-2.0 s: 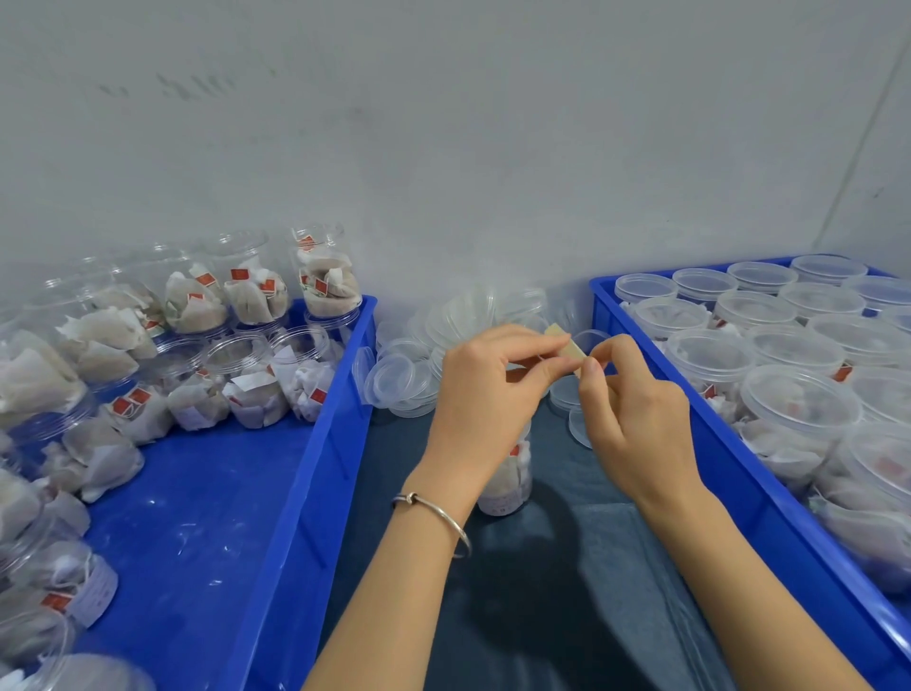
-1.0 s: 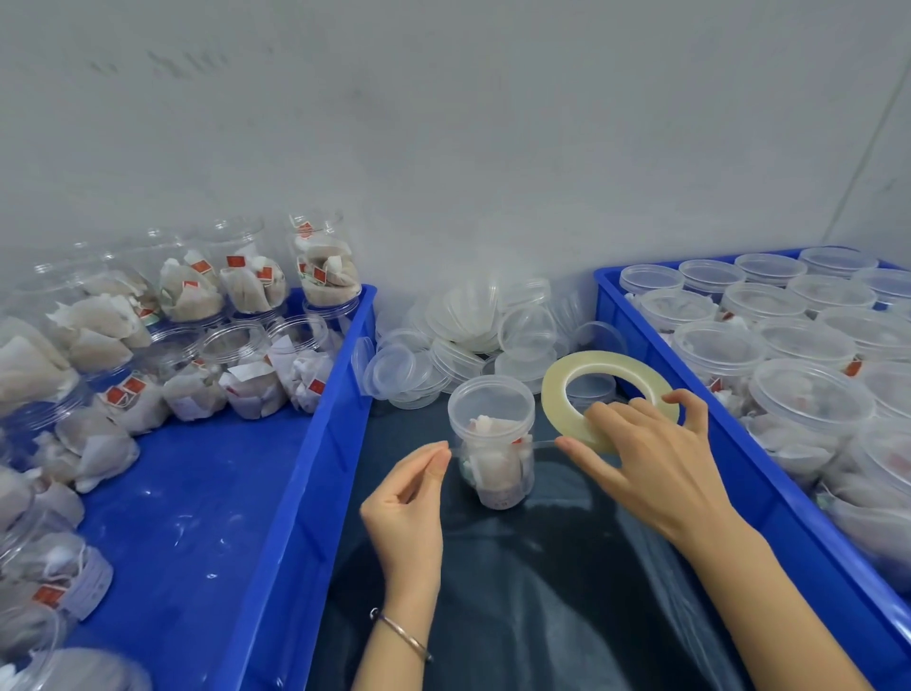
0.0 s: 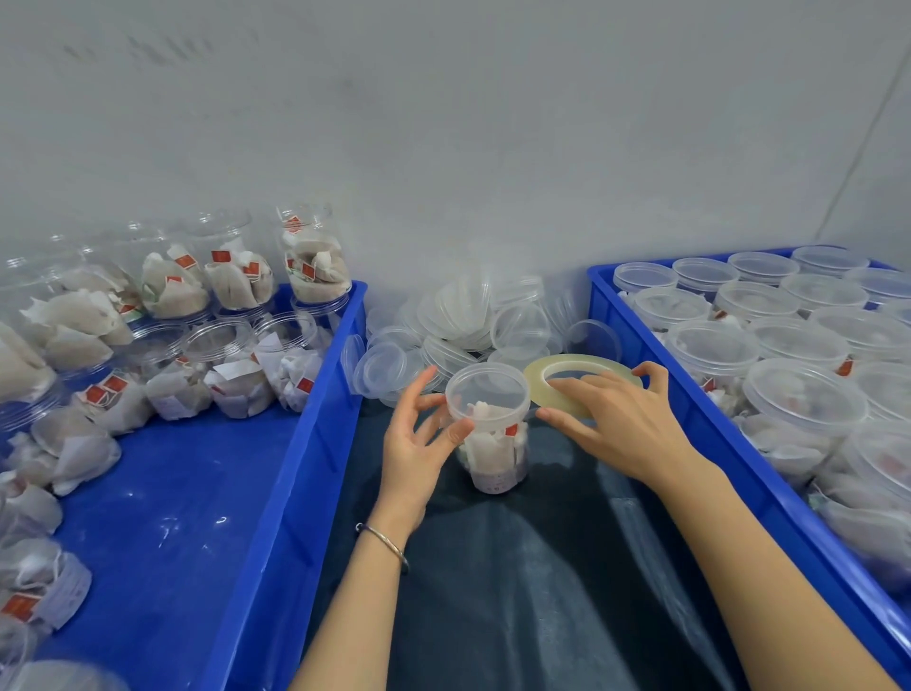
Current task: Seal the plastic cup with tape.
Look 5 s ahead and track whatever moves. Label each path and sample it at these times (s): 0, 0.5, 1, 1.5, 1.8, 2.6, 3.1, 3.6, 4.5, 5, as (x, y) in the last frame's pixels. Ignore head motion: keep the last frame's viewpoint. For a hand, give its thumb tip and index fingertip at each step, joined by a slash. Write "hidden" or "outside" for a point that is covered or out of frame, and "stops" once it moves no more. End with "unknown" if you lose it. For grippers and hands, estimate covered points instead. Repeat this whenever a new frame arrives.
roll of clear tape: (584, 388) (580, 391) (560, 404) (543, 375) (527, 385) (567, 373) (540, 387) (544, 389) (573, 417) (559, 442)
lidded plastic cup of tea bags: (491, 429) (488, 428) (437, 458) (486, 483) (497, 482) (484, 479) (478, 477) (469, 451) (454, 410) (757, 375)
left hand: (470, 421)/(446, 381) (539, 460)/(480, 400) (476, 470)/(418, 402) (493, 524)/(456, 426) (489, 517)/(464, 439) (521, 456)/(467, 388) (497, 478)/(487, 388) (520, 420)/(489, 389) (469, 385)/(449, 362) (784, 382)/(775, 310)
right hand: (544, 405)/(546, 379) (535, 407)/(546, 391) (575, 417)/(587, 433) (540, 397)/(555, 402) (529, 405)/(535, 416) (558, 419)/(589, 418) (526, 420)/(553, 421) (521, 419)/(545, 424) (539, 433)/(556, 441) (691, 421)/(841, 303)

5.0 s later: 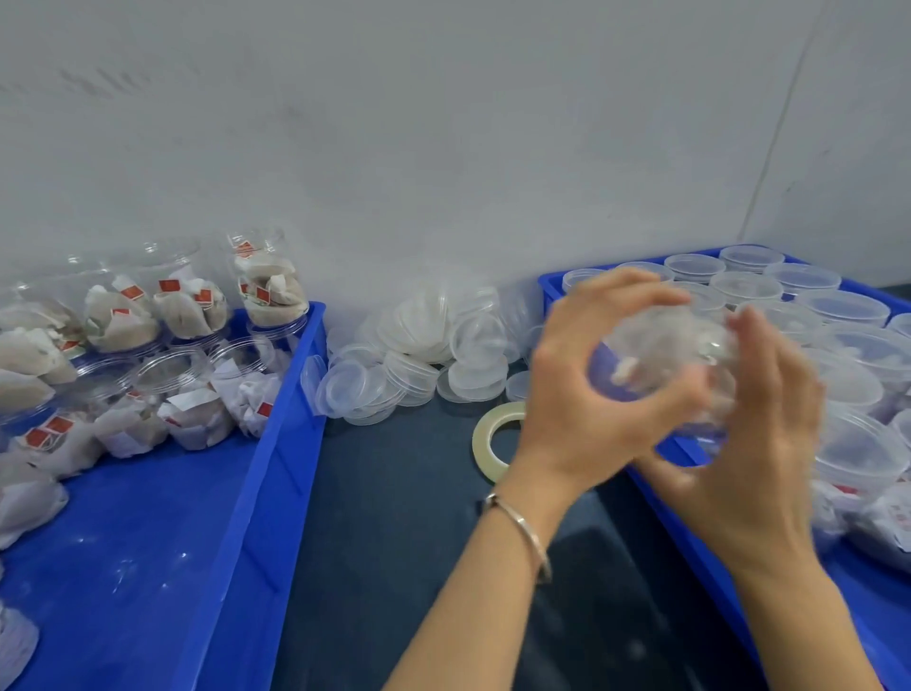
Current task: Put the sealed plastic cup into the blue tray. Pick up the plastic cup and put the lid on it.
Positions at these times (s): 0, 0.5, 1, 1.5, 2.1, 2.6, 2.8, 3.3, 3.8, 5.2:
lidded plastic cup of tea bags: (669, 368) hidden hidden hidden hidden hidden hidden hidden (779, 472) (779, 472)
clear plastic cup of tea bags: (186, 402) (186, 402) (186, 402) (186, 402) (186, 402) (186, 402) (182, 391) (130, 357) (441, 437) (466, 482)
round clear plastic lid: (524, 386) (524, 386) (524, 386) (524, 386) (524, 386) (524, 386) (524, 386) (524, 386) (534, 389) (451, 440)

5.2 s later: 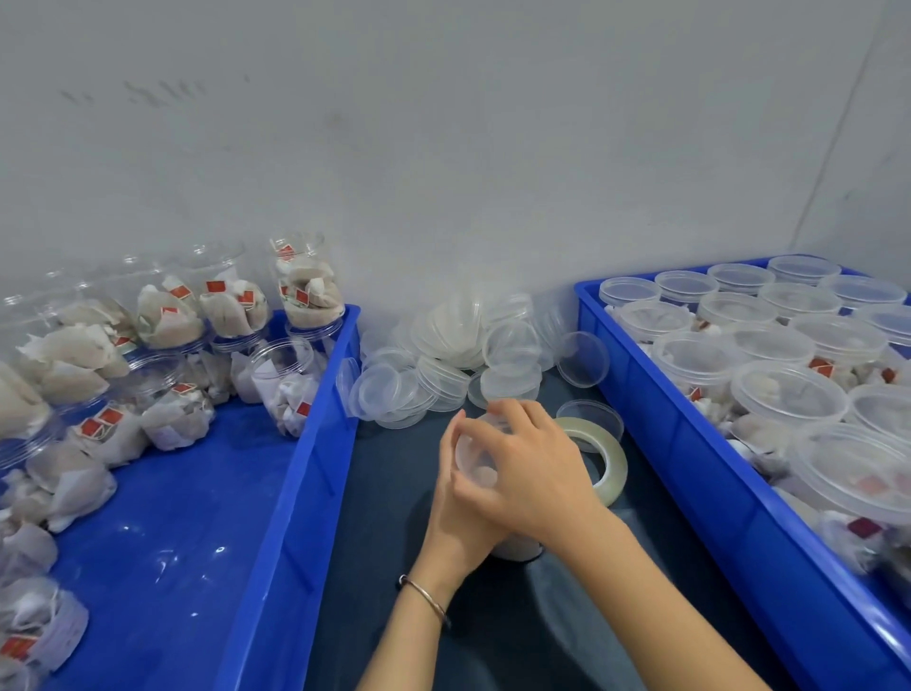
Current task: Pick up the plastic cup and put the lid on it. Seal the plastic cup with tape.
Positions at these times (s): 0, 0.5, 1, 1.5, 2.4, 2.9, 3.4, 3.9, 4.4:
roll of clear tape: (587, 462) (587, 462) (587, 462) (587, 462) (582, 464) (581, 465) (581, 466) (583, 467) (555, 415)
left hand: (451, 438)/(484, 417) (541, 504)/(512, 447) (498, 456)/(499, 432) (519, 492)/(507, 444) (538, 515)/(482, 440) (537, 516)/(481, 439) (537, 517)/(481, 441) (541, 516)/(482, 439) (474, 381)/(464, 346)
right hand: (459, 472)/(464, 435) (484, 494)/(442, 469) (454, 487)/(442, 422) (450, 483)/(423, 445) (548, 506)/(552, 487) (553, 504)/(561, 493) (553, 505)/(564, 494) (555, 494)/(570, 490) (562, 408)/(560, 421)

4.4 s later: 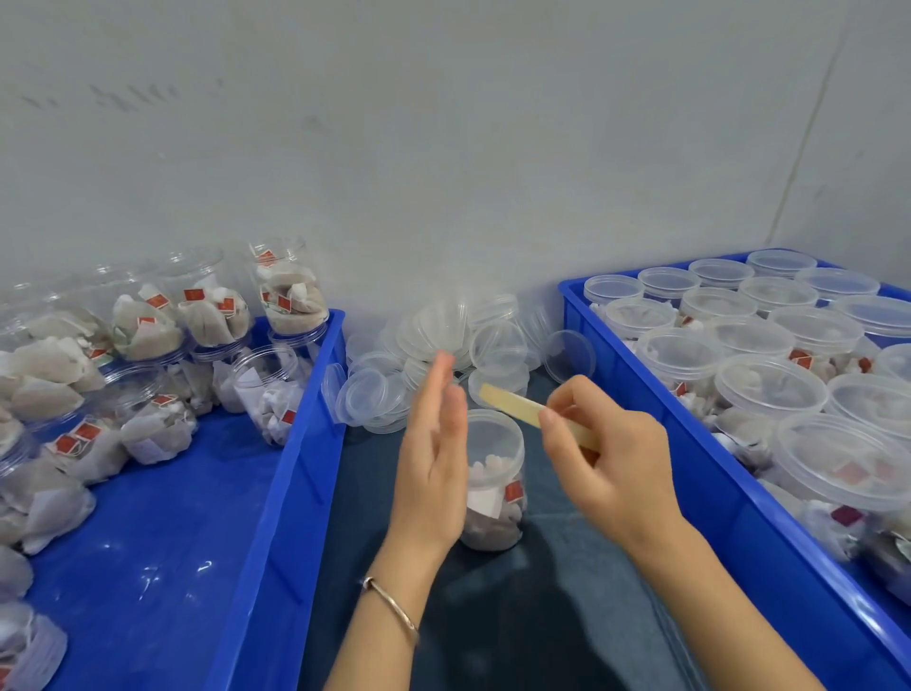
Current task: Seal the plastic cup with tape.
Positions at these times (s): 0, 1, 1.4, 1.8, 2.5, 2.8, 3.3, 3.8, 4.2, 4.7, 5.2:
roll of clear tape: (541, 417) (533, 430) (541, 431) (539, 431) (538, 436) (549, 425) (529, 426) (579, 383) (612, 435) (583, 425) (567, 409)
left hand: (458, 385)/(449, 350) (467, 417)/(478, 409) (471, 419)/(476, 423) (475, 420)/(474, 401) (467, 425)/(482, 434) (476, 430)/(491, 446) (466, 420)/(457, 432) (432, 406)/(424, 419) (439, 506)/(431, 518) (443, 476)/(431, 494) (447, 472)/(448, 441)
right hand: (547, 410)/(546, 423) (523, 433)/(523, 430) (527, 421)/(540, 446) (530, 417)/(544, 442) (523, 426)/(541, 448) (539, 414)/(567, 447) (520, 448)/(545, 455) (571, 411)/(605, 429) (580, 477)/(625, 489) (553, 455)/(592, 468) (546, 431)/(561, 442)

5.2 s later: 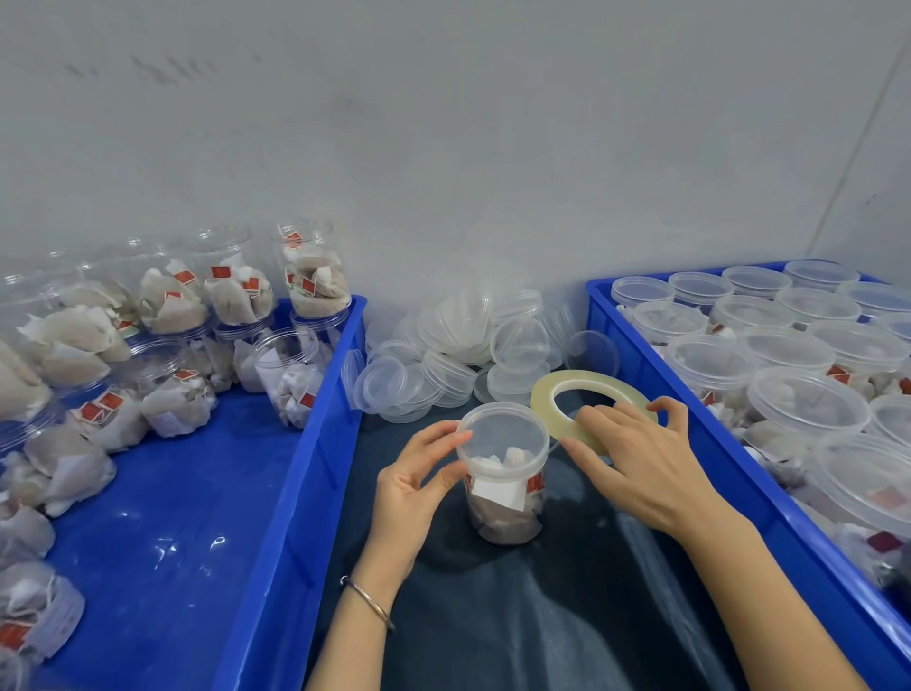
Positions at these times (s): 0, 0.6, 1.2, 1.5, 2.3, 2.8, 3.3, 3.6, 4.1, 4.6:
roll of clear tape: (592, 410) (582, 423) (553, 389) (513, 398) (544, 407) (528, 408) (533, 403) (530, 404) (557, 416) (583, 445)
clear plastic cup of tea bags: (504, 473) (479, 469) (476, 502) (471, 494) (476, 493) (481, 496) (464, 468) (471, 469) (476, 472) (459, 452)
round clear plastic lid: (503, 439) (472, 431) (473, 468) (469, 460) (482, 441) (471, 437) (461, 433) (470, 431) (472, 426) (455, 398)
left hand: (465, 465)/(468, 434) (519, 470)/(463, 415) (498, 549)/(453, 445) (482, 535)/(451, 430) (513, 463)/(487, 423) (522, 437)/(493, 414) (512, 436)/(483, 400) (513, 434)/(492, 401) (507, 429)/(495, 403) (487, 403)/(482, 392)
right hand: (570, 431)/(584, 444) (555, 448)/(592, 460) (542, 409)/(561, 416) (505, 419)/(521, 423) (527, 436)/(565, 440) (526, 436)/(546, 444) (523, 429)/(544, 434) (515, 429)/(536, 432) (523, 434)/(546, 448) (554, 456)/(568, 473)

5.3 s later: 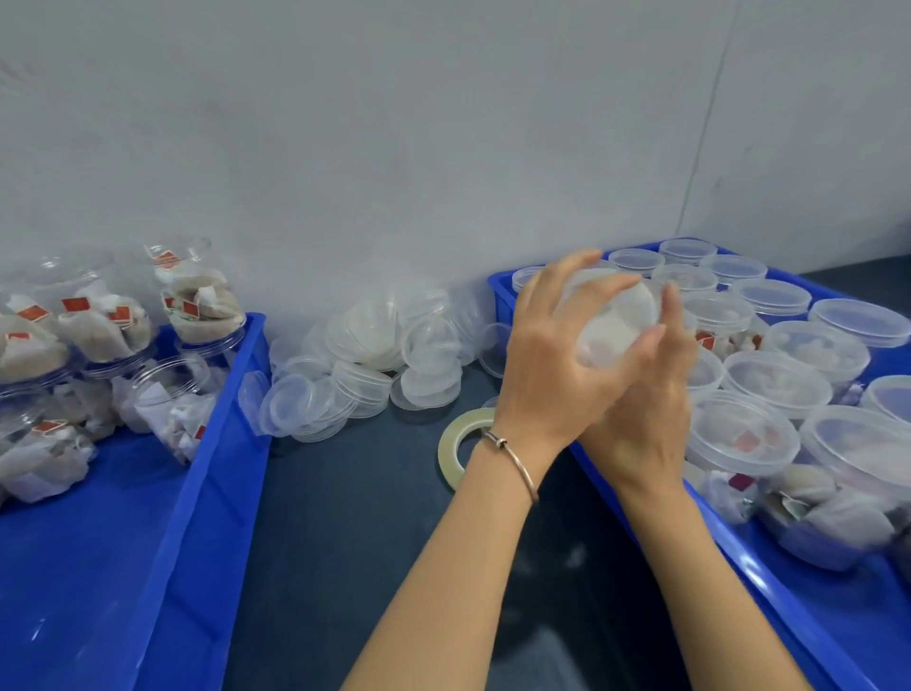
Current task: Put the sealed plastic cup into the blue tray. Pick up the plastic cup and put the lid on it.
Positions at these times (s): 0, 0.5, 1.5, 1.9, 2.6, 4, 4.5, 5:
clear plastic cup of tea bags: (609, 325) (691, 338) (648, 408) stops
clear plastic cup of tea bags: (179, 409) (179, 409) (179, 409) (162, 404) (60, 350) (413, 490) (416, 503) (412, 502)
round clear plastic lid: (609, 311) (697, 310) (655, 385) stops
round clear plastic lid: (512, 418) (512, 418) (512, 418) (512, 418) (512, 418) (378, 426) (380, 463) (374, 465)
left hand: (647, 333)/(625, 284) (686, 350)/(690, 281) (498, 361)/(487, 336) (171, 389)/(132, 357) (133, 328)/(122, 349) (453, 504)/(373, 424) (441, 515)/(408, 444) (434, 489)/(422, 443)
right hand: (563, 354)/(672, 281) (653, 335)/(732, 304) (555, 373)/(578, 342) (189, 442)/(177, 393) (345, 396)/(349, 355) (373, 435)/(375, 431) (346, 481)/(340, 421) (360, 496)/(333, 469)

